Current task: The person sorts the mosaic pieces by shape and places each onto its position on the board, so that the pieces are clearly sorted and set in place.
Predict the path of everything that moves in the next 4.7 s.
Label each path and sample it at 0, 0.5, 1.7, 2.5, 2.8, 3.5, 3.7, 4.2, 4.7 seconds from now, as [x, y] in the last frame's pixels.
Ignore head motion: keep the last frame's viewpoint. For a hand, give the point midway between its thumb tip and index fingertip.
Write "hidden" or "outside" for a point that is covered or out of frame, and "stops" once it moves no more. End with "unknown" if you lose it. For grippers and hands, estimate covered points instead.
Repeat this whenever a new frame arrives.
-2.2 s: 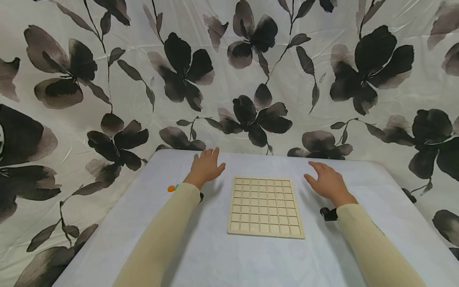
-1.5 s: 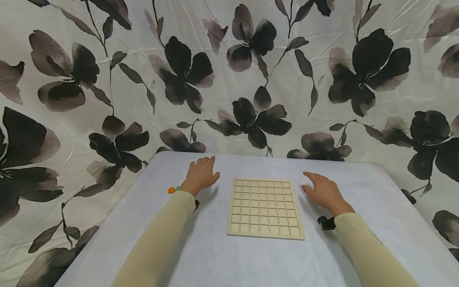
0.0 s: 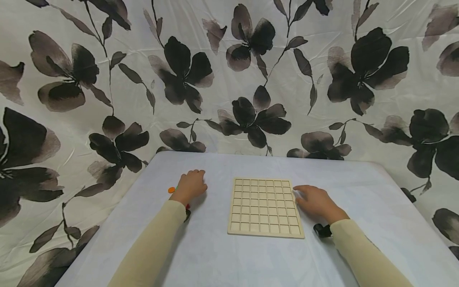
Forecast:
orange round mosaic piece: hidden hidden hidden hidden hidden [207, 184] [211, 183] [216, 183] [223, 186]
left hand: [198, 178] [195, 186] [193, 187] [195, 187] [195, 187] [202, 184] [206, 183] [212, 184] [217, 186]

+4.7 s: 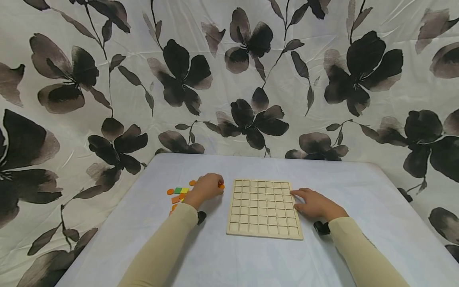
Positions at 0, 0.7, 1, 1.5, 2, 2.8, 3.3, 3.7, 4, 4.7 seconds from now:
orange round mosaic piece: [222, 187] [232, 191] [235, 194] stops
left hand: [216, 187] [226, 192] [230, 193] [232, 194] [232, 195] [233, 195] [230, 193] [225, 190] [221, 189] [210, 188]

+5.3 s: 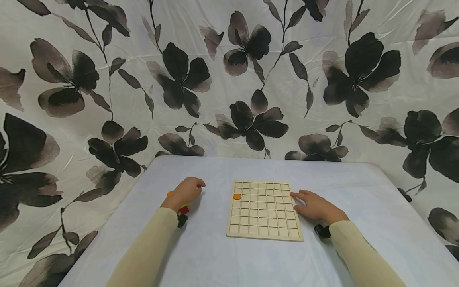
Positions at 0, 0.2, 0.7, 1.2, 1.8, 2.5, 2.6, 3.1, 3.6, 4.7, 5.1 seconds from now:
left hand: [197, 187] [194, 187] [190, 187] [188, 185] [188, 189] [187, 190] [187, 189] [190, 185] [195, 185] [212, 193] [217, 196]

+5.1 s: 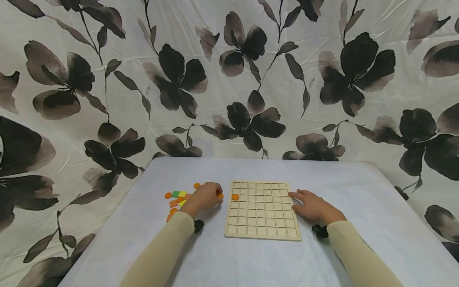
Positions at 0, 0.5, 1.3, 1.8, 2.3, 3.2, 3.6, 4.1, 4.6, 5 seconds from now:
orange round mosaic piece: [220, 196] [225, 199] [232, 201] [234, 203] stops
left hand: [215, 196] [220, 199] [227, 202] [229, 201] [231, 202] [231, 203] [230, 202] [224, 198] [228, 202] [228, 204]

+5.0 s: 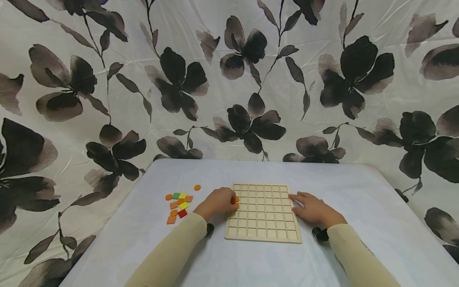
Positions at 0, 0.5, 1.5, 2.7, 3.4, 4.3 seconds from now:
orange round mosaic piece: [236, 206] hidden hidden hidden [244, 199] [243, 199]
left hand: [228, 206] [227, 208] [232, 202] [237, 199] [237, 199] [217, 188]

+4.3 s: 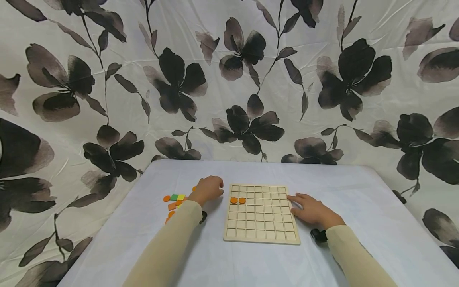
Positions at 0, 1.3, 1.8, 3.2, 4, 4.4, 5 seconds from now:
orange round mosaic piece: [194, 188] hidden hidden [211, 187] [226, 189] [236, 192] [246, 196]
left hand: [216, 189] [194, 186] [192, 189] [206, 188] [222, 190] [231, 192] [241, 197]

